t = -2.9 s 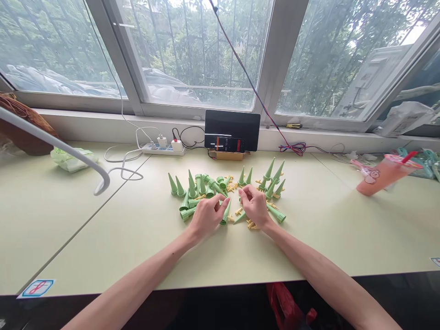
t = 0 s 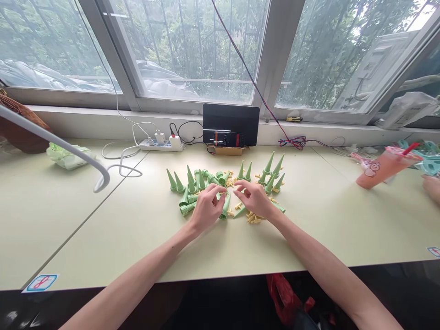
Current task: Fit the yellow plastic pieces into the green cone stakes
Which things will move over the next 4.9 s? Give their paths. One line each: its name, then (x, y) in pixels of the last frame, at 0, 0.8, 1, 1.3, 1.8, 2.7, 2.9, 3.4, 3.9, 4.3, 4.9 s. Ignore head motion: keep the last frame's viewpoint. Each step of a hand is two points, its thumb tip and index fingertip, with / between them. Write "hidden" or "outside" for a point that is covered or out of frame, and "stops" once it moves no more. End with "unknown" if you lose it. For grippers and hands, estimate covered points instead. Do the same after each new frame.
green cone stake: (225, 205) (225, 205) (225, 205) (225, 205) (225, 205) (225, 204) (225, 205) (226, 207) (225, 204) (218, 189) (219, 191)
left hand: (225, 195)/(228, 195) (227, 195)/(228, 200) (226, 196)/(230, 196) (226, 197)/(229, 198) (227, 198)/(230, 199) (230, 204)/(230, 203) (230, 205)/(230, 205) (233, 210)/(236, 205) (231, 207)/(234, 209) (226, 193)/(229, 189) (229, 196)/(229, 187)
right hand: (236, 192)/(233, 188) (242, 187)/(240, 189) (247, 182)/(242, 178) (241, 188)/(239, 183) (238, 194)/(233, 189) (237, 189)/(229, 188) (237, 188)/(229, 188) (235, 189)/(229, 191) (235, 189)/(234, 192) stops

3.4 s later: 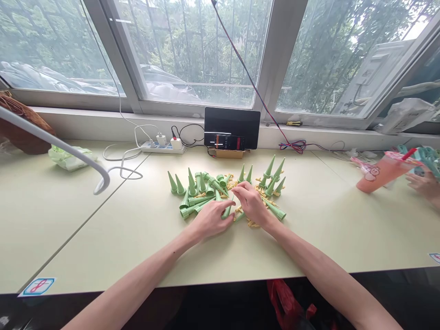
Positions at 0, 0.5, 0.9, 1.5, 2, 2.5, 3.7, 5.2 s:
green cone stake: (227, 210) (226, 208) (220, 192) (220, 194) stops
left hand: (234, 213)/(237, 209) (232, 210)/(234, 212) (226, 196)/(230, 192) (230, 199)/(230, 190) stops

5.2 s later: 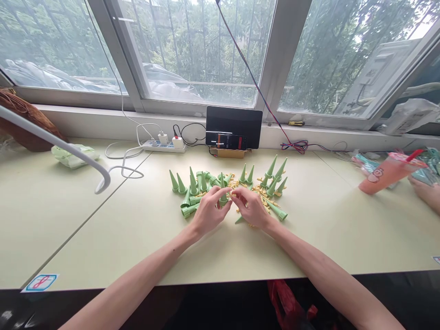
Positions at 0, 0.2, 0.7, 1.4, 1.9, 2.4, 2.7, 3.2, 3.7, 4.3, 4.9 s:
right hand: (233, 197)/(231, 197) (233, 197)/(231, 198) (234, 195)/(236, 205) (235, 196)/(234, 201) (234, 196)/(237, 206) (233, 199)/(233, 199) (234, 196)/(236, 205) (233, 197)/(236, 207) (233, 197)/(239, 208) (231, 200)/(244, 208) (231, 200)/(244, 209)

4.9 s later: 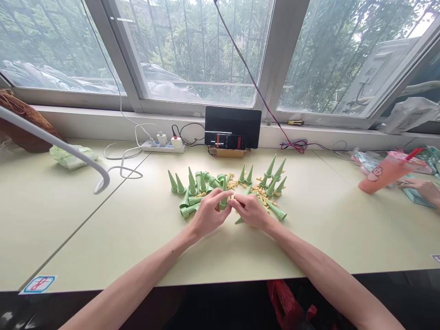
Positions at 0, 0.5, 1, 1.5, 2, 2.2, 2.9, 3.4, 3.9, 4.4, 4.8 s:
right hand: (230, 200)/(243, 209) (229, 201)/(242, 209) (228, 201)/(241, 209) (229, 199)/(242, 210) (230, 199)/(241, 210) (230, 199)/(240, 210) (232, 198)/(238, 206) (233, 196)/(241, 207) (231, 198)/(234, 206) (232, 197)/(239, 207) (231, 198)/(238, 207)

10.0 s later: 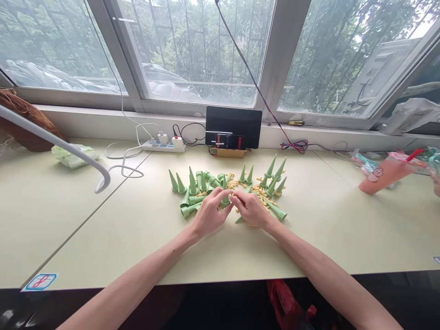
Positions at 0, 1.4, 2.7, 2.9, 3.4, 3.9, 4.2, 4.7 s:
green cone stake: (225, 195) (225, 196) (229, 203) (229, 204) (231, 201) (240, 191) (244, 183) (240, 190)
left hand: (232, 203)/(235, 194) (231, 202)/(235, 193) (234, 211)/(234, 191) (235, 212)/(236, 193) (238, 212)/(237, 192) (228, 198)/(230, 192) (230, 201)/(233, 197) (233, 207)/(237, 206)
right hand: (232, 197)/(233, 204) (234, 198)/(241, 206) (236, 193)/(236, 198) (236, 193)/(238, 199) (238, 190)/(243, 198) (246, 182)/(248, 188) (253, 179)/(253, 182) (246, 184)/(245, 186)

